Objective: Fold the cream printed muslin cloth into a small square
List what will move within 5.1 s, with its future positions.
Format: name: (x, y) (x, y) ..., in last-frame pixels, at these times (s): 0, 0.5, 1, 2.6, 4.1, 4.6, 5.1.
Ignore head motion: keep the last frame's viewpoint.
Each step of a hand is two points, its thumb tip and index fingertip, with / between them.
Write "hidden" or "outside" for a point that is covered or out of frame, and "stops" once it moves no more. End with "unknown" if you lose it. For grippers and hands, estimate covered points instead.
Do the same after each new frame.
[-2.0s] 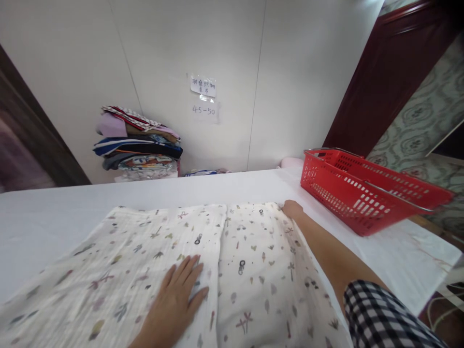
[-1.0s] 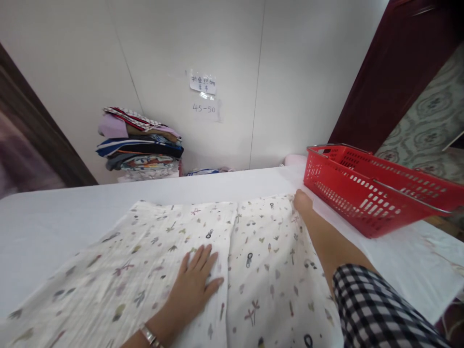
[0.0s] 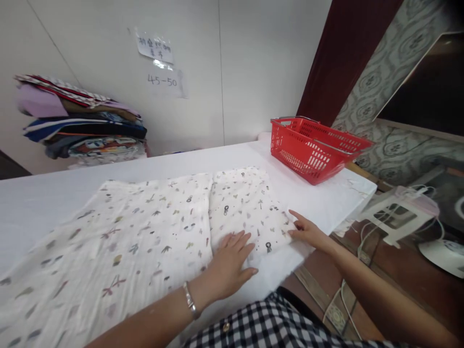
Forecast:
cream printed muslin cloth: (167, 237) (168, 236) (168, 236) (182, 224) (185, 224) stops
left hand: (254, 271)/(255, 246) (246, 255)/(255, 247) (249, 256)/(256, 252) (206, 246)/(206, 228) unknown
right hand: (289, 230)/(289, 211) (293, 232)/(292, 222) (293, 247)/(293, 248) (234, 183)/(240, 176) (258, 168)/(257, 169) (259, 165)/(259, 166) (257, 169)/(258, 169)

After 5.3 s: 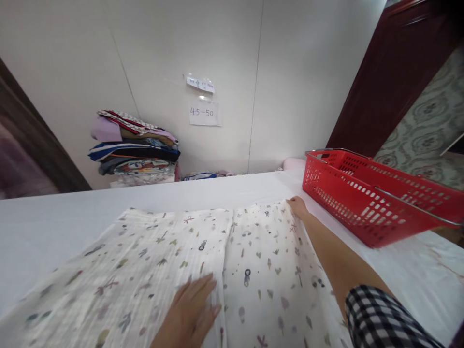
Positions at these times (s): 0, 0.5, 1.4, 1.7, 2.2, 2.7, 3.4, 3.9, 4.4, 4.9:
cream printed muslin cloth: (197, 269) (197, 268) (195, 266) (196, 266) (196, 268) (189, 282) (185, 289) (187, 283) (187, 280) (188, 284)
left hand: (214, 310)/(217, 284) (247, 212)/(248, 210) (244, 204)/(243, 204) (244, 205)/(240, 204) (267, 242)/(264, 228) (266, 267)/(260, 247) unknown
right hand: (287, 200)/(288, 203) (291, 198)/(292, 195) (286, 198)/(288, 197) (284, 199)/(288, 200) (301, 226)/(301, 228) (333, 278)/(323, 269) (331, 300)/(327, 299) (343, 294)/(341, 297) (342, 303)/(343, 303) (340, 302)/(347, 304)

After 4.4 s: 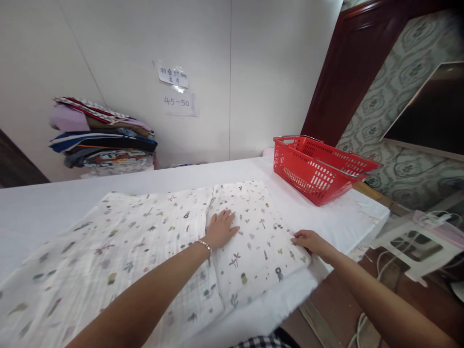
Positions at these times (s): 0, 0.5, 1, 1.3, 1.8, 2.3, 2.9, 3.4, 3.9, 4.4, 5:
right hand: (292, 240)/(294, 242) (290, 240)/(295, 241) (282, 224)/(281, 221) (283, 225)/(275, 233) (281, 223)/(275, 230) (283, 226)/(287, 228) (284, 216)/(282, 220) (277, 213)/(272, 218) (278, 213)/(282, 215) (276, 206)/(280, 213) (273, 204)/(273, 206)

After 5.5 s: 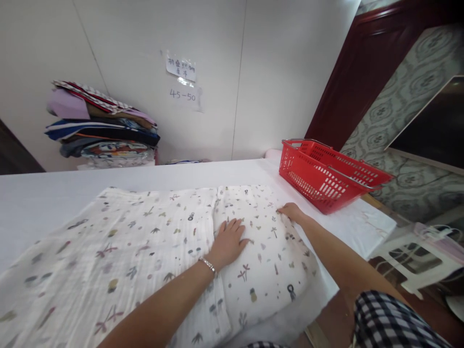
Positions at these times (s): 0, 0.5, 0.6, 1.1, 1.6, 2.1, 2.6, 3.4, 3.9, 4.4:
cream printed muslin cloth: (178, 248) (172, 254) (172, 256) (173, 255) (174, 255) (176, 254) (172, 269) (164, 274) (163, 272) (167, 267)
left hand: (247, 239)/(246, 228) (251, 240)/(249, 229) (254, 248)/(253, 235) (264, 276)/(264, 258) (268, 285)/(271, 269) (251, 275)/(250, 260) (222, 279)/(212, 276) outside/(205, 342) (178, 311)/(179, 325) (205, 322)/(188, 280)
right hand: (277, 211)/(281, 210) (300, 234)/(300, 245) (305, 243)/(301, 247) (317, 275)/(313, 260) (293, 228)/(291, 224) (283, 217)/(284, 218) (238, 213)/(239, 215) (202, 207)/(211, 194) (206, 205)/(214, 189) (211, 208)/(217, 191)

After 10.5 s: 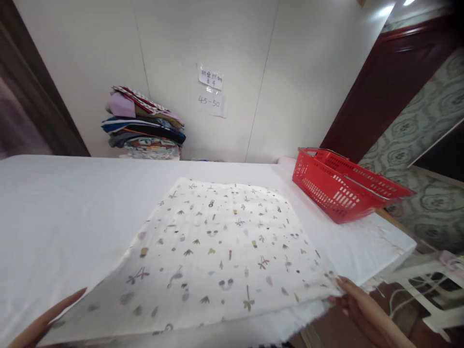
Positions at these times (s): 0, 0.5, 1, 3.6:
cream printed muslin cloth: (221, 246) (229, 240) (235, 157) (197, 231)

